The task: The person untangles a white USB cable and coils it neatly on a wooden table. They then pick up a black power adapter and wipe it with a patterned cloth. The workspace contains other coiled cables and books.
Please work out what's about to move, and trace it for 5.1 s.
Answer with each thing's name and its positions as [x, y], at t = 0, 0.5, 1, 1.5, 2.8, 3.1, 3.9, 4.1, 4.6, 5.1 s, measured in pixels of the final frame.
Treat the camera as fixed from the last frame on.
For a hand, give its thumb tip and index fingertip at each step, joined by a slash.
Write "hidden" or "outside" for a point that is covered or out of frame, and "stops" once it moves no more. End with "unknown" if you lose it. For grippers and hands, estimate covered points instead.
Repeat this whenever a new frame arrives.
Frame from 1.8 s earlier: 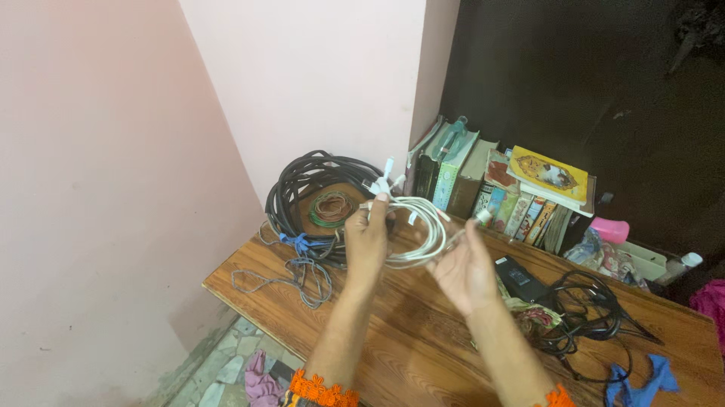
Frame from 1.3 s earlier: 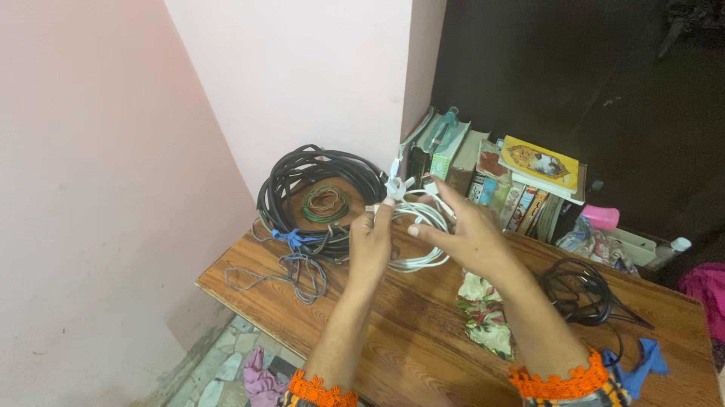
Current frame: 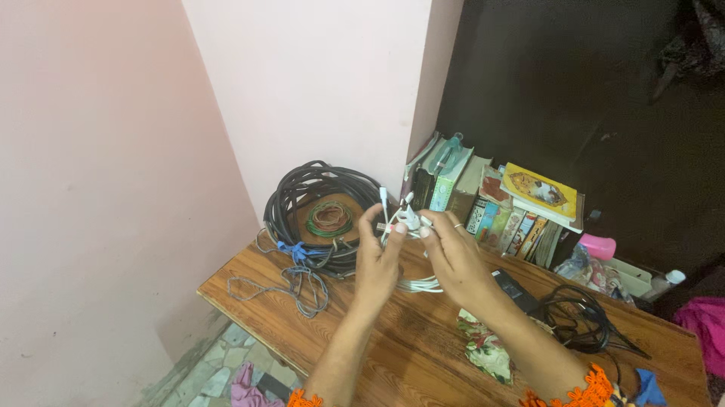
white USB cable: [412, 249] [410, 254] [411, 256] [426, 264] [432, 268] [432, 261] [436, 263] [440, 267] [433, 266] [435, 260]
left hand: [398, 226]/[383, 209] [406, 228]/[406, 233] [399, 225]/[406, 238] [427, 267]/[408, 220] [405, 246]/[404, 231] [398, 247]/[402, 236] [407, 248]/[412, 238] [412, 250]/[414, 241] [405, 251]/[410, 226] [417, 253]/[404, 229]
right hand: [426, 230]/[419, 214] [417, 233]/[419, 217] [411, 244]/[412, 220] [434, 244]/[435, 233] [442, 239]/[425, 235] [450, 240]/[436, 226] [449, 224]/[449, 213] [431, 230]/[432, 225] [423, 256]/[421, 236] [428, 239]/[416, 223]

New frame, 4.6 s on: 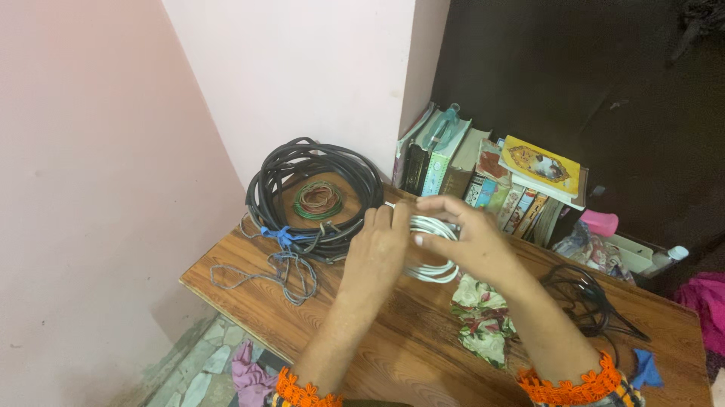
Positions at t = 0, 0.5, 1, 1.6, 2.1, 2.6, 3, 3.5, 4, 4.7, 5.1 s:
white USB cable: [427, 248] [429, 242] [431, 240] [426, 261] [410, 242] [414, 243] [428, 250] [419, 224] [417, 221] [409, 226] [411, 238]
left hand: [398, 232]/[403, 206] [411, 234]/[396, 209] [401, 232]/[400, 214] [383, 227]/[392, 221] [399, 252]/[392, 234] [418, 257]/[420, 239] [418, 241]/[431, 239] [435, 239]/[414, 225] [417, 243]/[417, 224] [384, 214]/[390, 221] [389, 229]/[403, 213]
right hand: [417, 238]/[415, 216] [421, 220]/[408, 203] [440, 211]/[429, 199] [426, 247]/[415, 236] [426, 246]/[420, 225] [427, 246]/[421, 216] [438, 244]/[431, 223] [442, 230]/[435, 205] [441, 225]/[429, 203] [424, 228]/[414, 209] [428, 237]/[417, 215]

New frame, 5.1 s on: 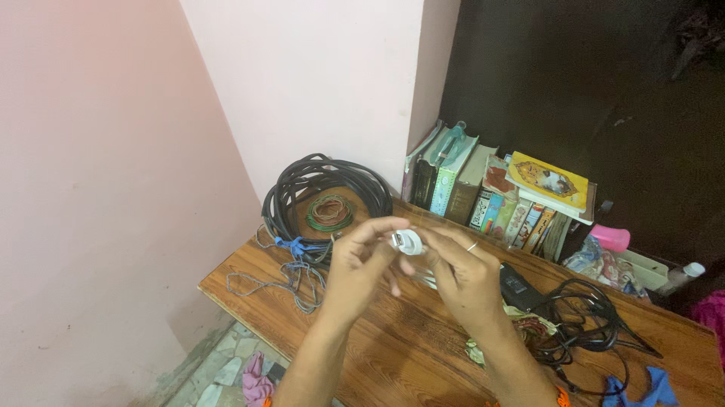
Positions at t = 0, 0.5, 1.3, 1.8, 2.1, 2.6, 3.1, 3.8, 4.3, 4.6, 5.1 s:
white USB cable: [415, 249] [417, 259] [404, 261] [439, 263] [442, 250] [428, 251] [428, 253] [411, 256] [416, 270] [412, 284] [417, 305]
left hand: [393, 240]/[407, 225] [405, 241]/[414, 236] [377, 213]/[387, 221] [412, 253]/[412, 226] [425, 248]/[421, 244] [439, 253]/[447, 272] [436, 254]/[445, 252] [413, 254]/[415, 250] [361, 230]/[368, 228] [415, 296]/[426, 278] [416, 246]/[420, 230]
right hand: [431, 248]/[421, 227] [435, 263]/[427, 245] [434, 271]/[420, 259] [448, 254]/[448, 237] [449, 243]/[457, 232] [454, 248]/[457, 245] [446, 246]/[447, 234] [428, 257]/[416, 228] [438, 247]/[420, 235] [429, 259]/[407, 249] [427, 275]/[418, 264]

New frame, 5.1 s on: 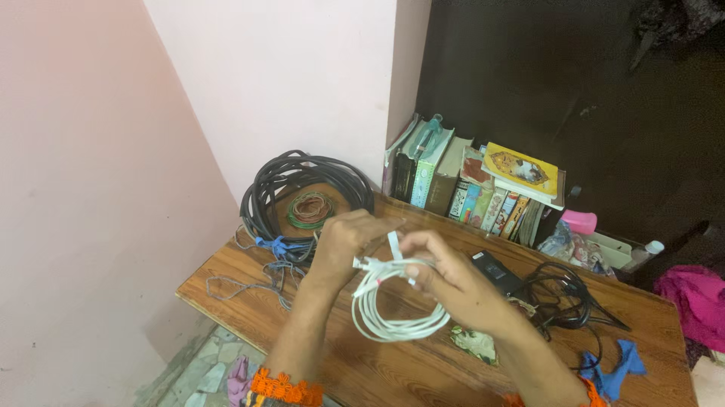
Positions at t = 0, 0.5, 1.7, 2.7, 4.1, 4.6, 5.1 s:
white USB cable: [401, 298] [399, 305] [410, 269] [415, 280] [419, 254] [426, 258] [413, 293]
left hand: [397, 240]/[401, 224] [413, 251]/[417, 226] [412, 272]/[402, 260] [399, 298]/[407, 274] [425, 315]/[432, 321] [392, 305]/[392, 265] [411, 299]/[409, 296]
right hand: [410, 268]/[401, 258] [407, 282]/[393, 276] [424, 265]/[411, 233] [437, 256]/[420, 236] [452, 229]/[435, 220] [451, 238]/[434, 227] [421, 273]/[404, 261]

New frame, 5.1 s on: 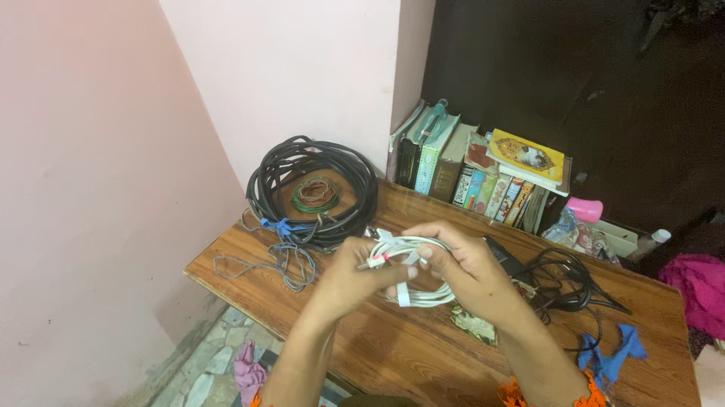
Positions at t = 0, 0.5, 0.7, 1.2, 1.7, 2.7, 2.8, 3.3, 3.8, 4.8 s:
white USB cable: [415, 269] [408, 276] [404, 287] [397, 287] [407, 285] [427, 308] [420, 300] [407, 287] [407, 286] [398, 282]
left hand: [413, 274]/[411, 272] [384, 275]/[400, 260] [371, 250]/[398, 251] [393, 238]/[385, 206] [401, 242]/[401, 197] [429, 303]/[429, 296] [419, 303]/[425, 293] [405, 285]/[388, 239] [398, 273]/[389, 246] [369, 309]/[379, 245]
right hand: [423, 249]/[406, 238] [425, 262]/[419, 251] [417, 275]/[412, 263] [406, 281]/[405, 267] [409, 268]/[408, 251] [423, 263]/[399, 256] [420, 263]/[399, 257] [414, 257]/[398, 251] [421, 255]/[404, 255] [412, 304]/[415, 287]

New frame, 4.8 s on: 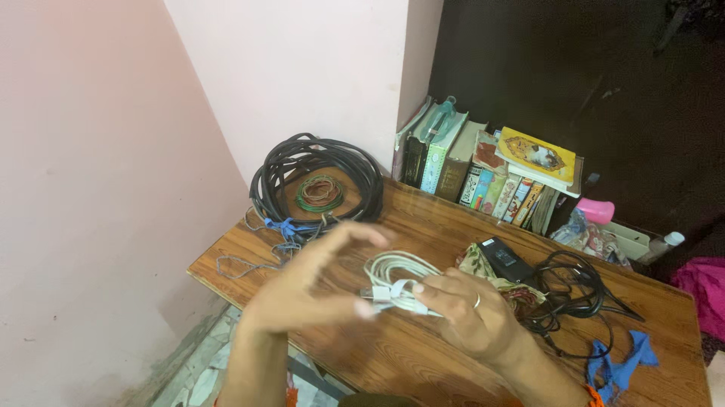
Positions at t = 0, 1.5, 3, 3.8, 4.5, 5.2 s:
white USB cable: [404, 283] [434, 285] [394, 252] [388, 249] [394, 240] [405, 237]
left hand: [375, 311]/[385, 245] [412, 288]/[421, 278] [346, 235]/[365, 217] [382, 251]/[355, 204] [376, 248]/[358, 203] [367, 240]/[353, 203]
right hand: [419, 305]/[422, 288] [431, 287]/[452, 265] [425, 231]/[407, 220] [423, 241]/[404, 227] [420, 246]/[408, 237] [434, 250]/[425, 240]

